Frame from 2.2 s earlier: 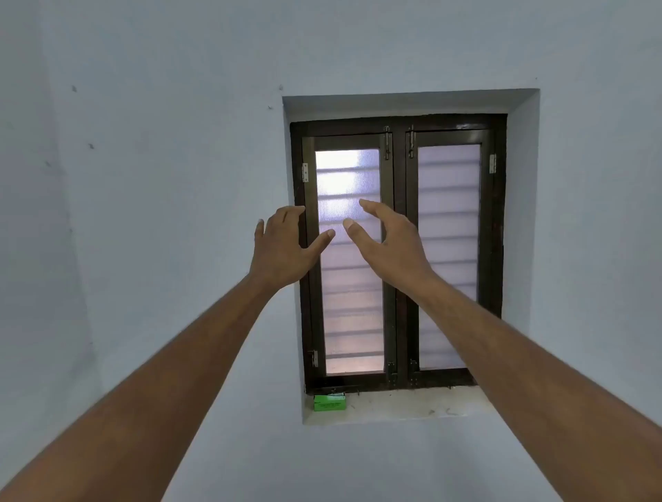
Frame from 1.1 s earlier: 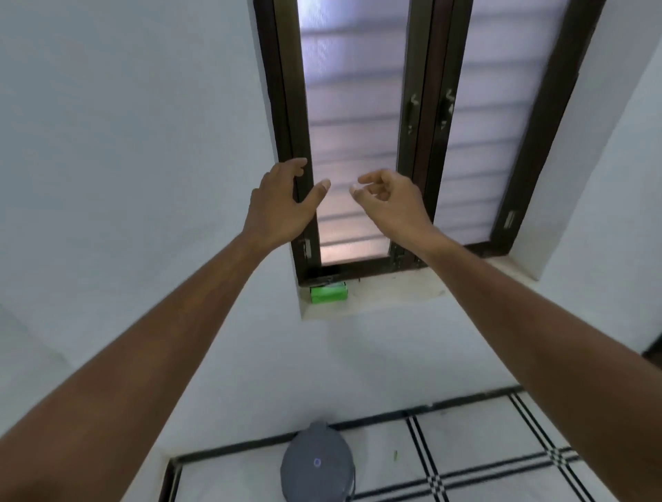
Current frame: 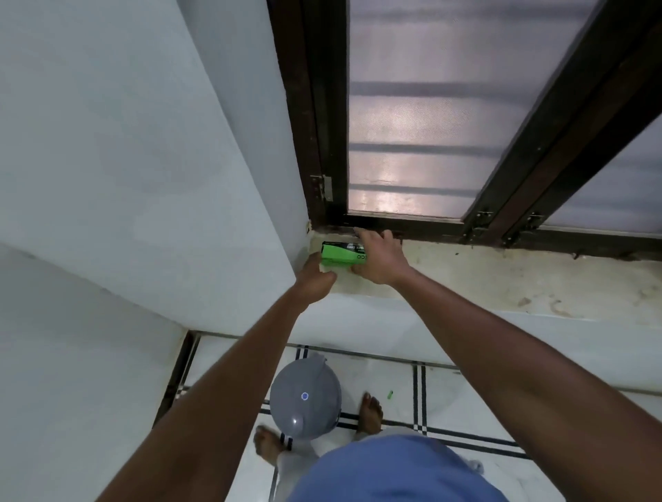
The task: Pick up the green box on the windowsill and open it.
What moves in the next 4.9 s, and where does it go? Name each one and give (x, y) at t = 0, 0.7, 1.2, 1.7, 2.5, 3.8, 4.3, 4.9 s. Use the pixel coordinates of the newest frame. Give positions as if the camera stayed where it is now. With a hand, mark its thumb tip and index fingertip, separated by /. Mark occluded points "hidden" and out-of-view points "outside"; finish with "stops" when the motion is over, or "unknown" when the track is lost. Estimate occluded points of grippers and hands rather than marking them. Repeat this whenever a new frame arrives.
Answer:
small green cardboard box: (343, 254) (362, 244) (366, 247) (375, 246) (369, 244) (370, 243) (372, 243) (379, 246)
left hand: (331, 275)/(324, 254) (344, 239)/(344, 225) (370, 251)/(367, 231) (370, 254)/(373, 239) (353, 229)/(366, 232) (354, 239)/(360, 239) (354, 238)/(357, 232) (369, 254)/(362, 236)
right hand: (350, 269)/(358, 229) (358, 258)/(367, 234) (351, 266)/(369, 247) (347, 259)/(365, 246) (367, 237)/(375, 231) (355, 259)/(366, 240) stops

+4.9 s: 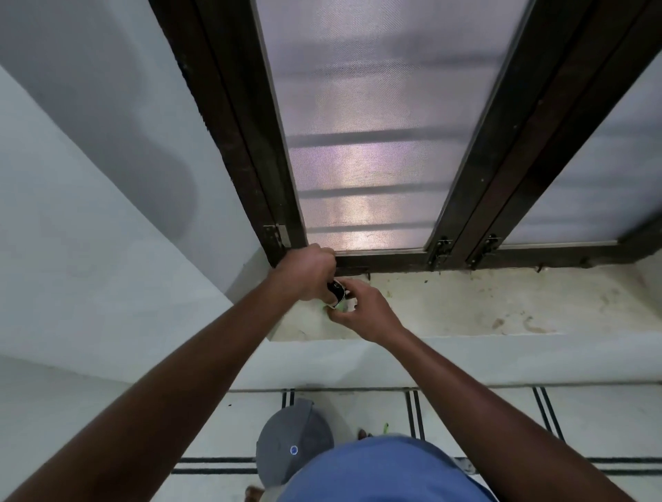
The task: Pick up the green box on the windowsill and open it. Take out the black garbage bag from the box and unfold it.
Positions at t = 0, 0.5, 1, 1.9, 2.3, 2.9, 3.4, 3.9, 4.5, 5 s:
small green cardboard box: (339, 299) (345, 296) (351, 301) (325, 302) (346, 341) stops
roll of black garbage bags: (335, 289) (335, 288) (339, 289) (310, 249) (326, 269) (353, 265) (345, 263) (335, 268) (307, 266) (310, 270)
single black garbage bag: hidden hidden hidden hidden hidden hidden hidden hidden (375, 242) (374, 278)
left hand: (336, 300)/(326, 282) (331, 302)/(324, 283) (348, 310)/(342, 286) (303, 241)/(291, 246) (322, 237)/(304, 248) (291, 245)/(291, 257) (326, 256)/(340, 281) (327, 256)/(338, 258) (319, 256)/(325, 254) (321, 266)/(327, 266)
right hand: (326, 310)/(327, 282) (323, 310)/(325, 285) (331, 320)/(334, 294) (321, 312)/(334, 271) (320, 292)/(325, 258) (341, 279)/(338, 270) (350, 256)/(325, 260) (351, 258)/(337, 264) (358, 264)/(359, 272) (337, 276)/(339, 298)

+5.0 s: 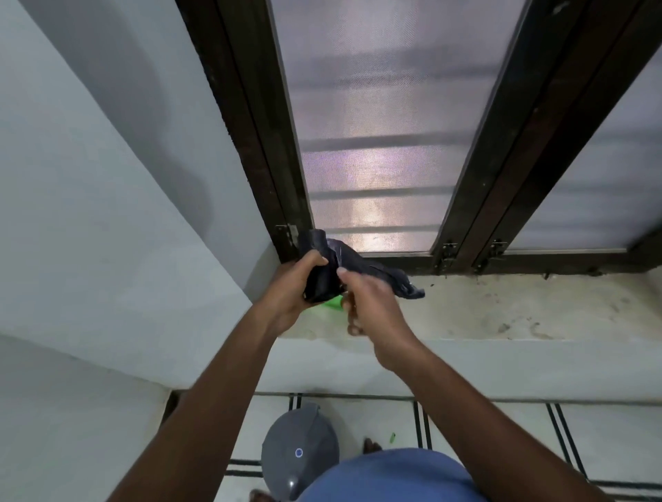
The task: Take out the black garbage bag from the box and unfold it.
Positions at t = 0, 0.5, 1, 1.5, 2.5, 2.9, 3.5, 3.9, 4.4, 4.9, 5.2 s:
roll of black garbage bags: (318, 266) (312, 267) (307, 274) (296, 272) (299, 269) (302, 269) (313, 275) (303, 279) (313, 271) (314, 272) (307, 273)
single black garbage bag: (378, 273) (372, 292) (400, 283) (405, 287) (397, 288) (379, 277) (409, 302) (389, 302) (392, 303) (397, 307) (401, 306)
left hand: (328, 262)/(334, 263) (330, 257)/(342, 261) (321, 267)/(331, 266) (314, 267)/(318, 256) (323, 259)/(330, 260) (312, 256)/(323, 254) (310, 254)/(327, 253) (310, 250)/(322, 257) (316, 237)/(323, 246) stops
right hand: (343, 270)/(344, 291) (331, 254)/(340, 259) (341, 266)/(377, 263) (366, 278)/(391, 257) (333, 261)/(364, 262) (337, 266)/(379, 264) (335, 263)/(331, 246) (335, 265)/(349, 270) (334, 255)/(344, 272) (337, 255)/(335, 264) (353, 257)/(351, 266)

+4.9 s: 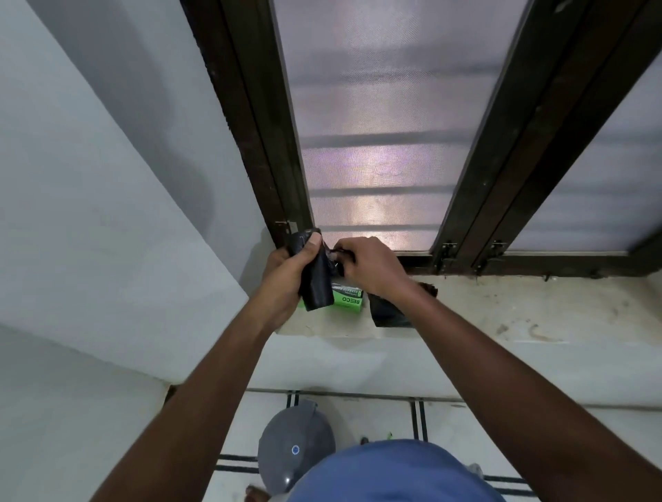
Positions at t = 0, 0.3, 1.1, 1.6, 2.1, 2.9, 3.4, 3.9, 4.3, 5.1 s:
roll of black garbage bags: (312, 269) (306, 270) (306, 289) (288, 270) (316, 278) (329, 276) (320, 282) (332, 266) (330, 262) (327, 273)
left hand: (318, 236)/(323, 247) (317, 235)/(326, 245) (338, 268)/(332, 275) (313, 242)/(313, 248) (324, 247)/(332, 251) (307, 257)/(314, 241) (328, 256)/(330, 263) (336, 281)/(331, 227) (325, 269)/(316, 252) (334, 254)/(336, 272)
right hand: (336, 253)/(334, 262) (352, 255)/(350, 264) (341, 240)/(361, 261) (369, 259)/(389, 276) (372, 271)/(410, 233) (337, 295)/(348, 258) (329, 302)/(335, 251) (340, 282)/(350, 255) (352, 254)/(352, 254) (359, 270)/(349, 252)

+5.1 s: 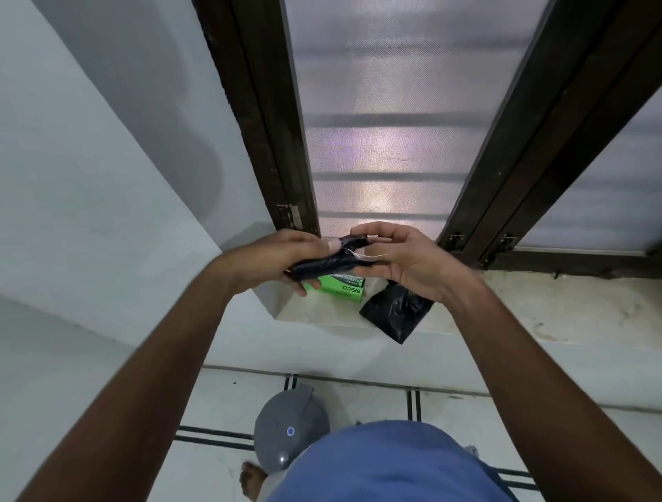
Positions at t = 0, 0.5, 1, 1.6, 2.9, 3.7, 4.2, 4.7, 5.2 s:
small green cardboard box: (339, 285) (339, 285) (339, 285) (316, 288) (330, 278) (331, 288) (329, 288) (325, 295) (333, 289)
roll of black garbage bags: (327, 261) (328, 259) (302, 268) (275, 266) (287, 251) (303, 274) (299, 275) (294, 272) (315, 279)
left hand: (335, 241)/(336, 260) (325, 271)/(331, 260) (324, 260)/(316, 276) (294, 243)/(298, 261) (305, 231)/(308, 251) (323, 262)/(317, 261) (319, 258)/(318, 272) (313, 255)/(312, 268) (305, 299)/(306, 277)
right hand: (361, 259)/(351, 240) (356, 247)/(347, 239) (350, 234)/(337, 232) (323, 280)/(316, 253) (331, 294)/(328, 241) (330, 292)/(331, 238) (312, 303)/(326, 259) (317, 294)/(321, 273) (320, 299)/(327, 272)

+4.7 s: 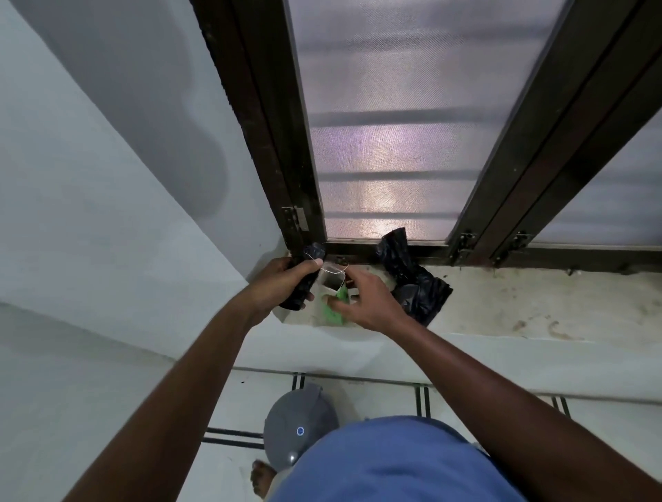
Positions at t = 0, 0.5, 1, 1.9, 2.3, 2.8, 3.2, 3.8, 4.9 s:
small green cardboard box: (334, 299) (342, 292) (352, 287) (349, 290) (355, 286) (353, 287) (352, 283) (354, 283) (362, 283)
roll of black garbage bags: (302, 276) (323, 283) (335, 280) (337, 255) (337, 261) (339, 264) (340, 273) (344, 266) (352, 275)
left hand: (322, 259)/(320, 272) (314, 304)/(314, 281) (316, 271)/(339, 254) (341, 277)/(324, 258) (350, 279)/(337, 260) (353, 269)/(344, 264) (322, 283)/(351, 268) (342, 273)/(350, 256) (354, 278)/(352, 270)
right hand: (326, 299)/(329, 276) (329, 302)/(335, 275) (333, 298)/(342, 276) (337, 290)/(346, 268) (339, 293)/(348, 268) (338, 295)/(350, 269) (340, 293)/(348, 267) (338, 292)/(352, 275) (347, 297)/(366, 267)

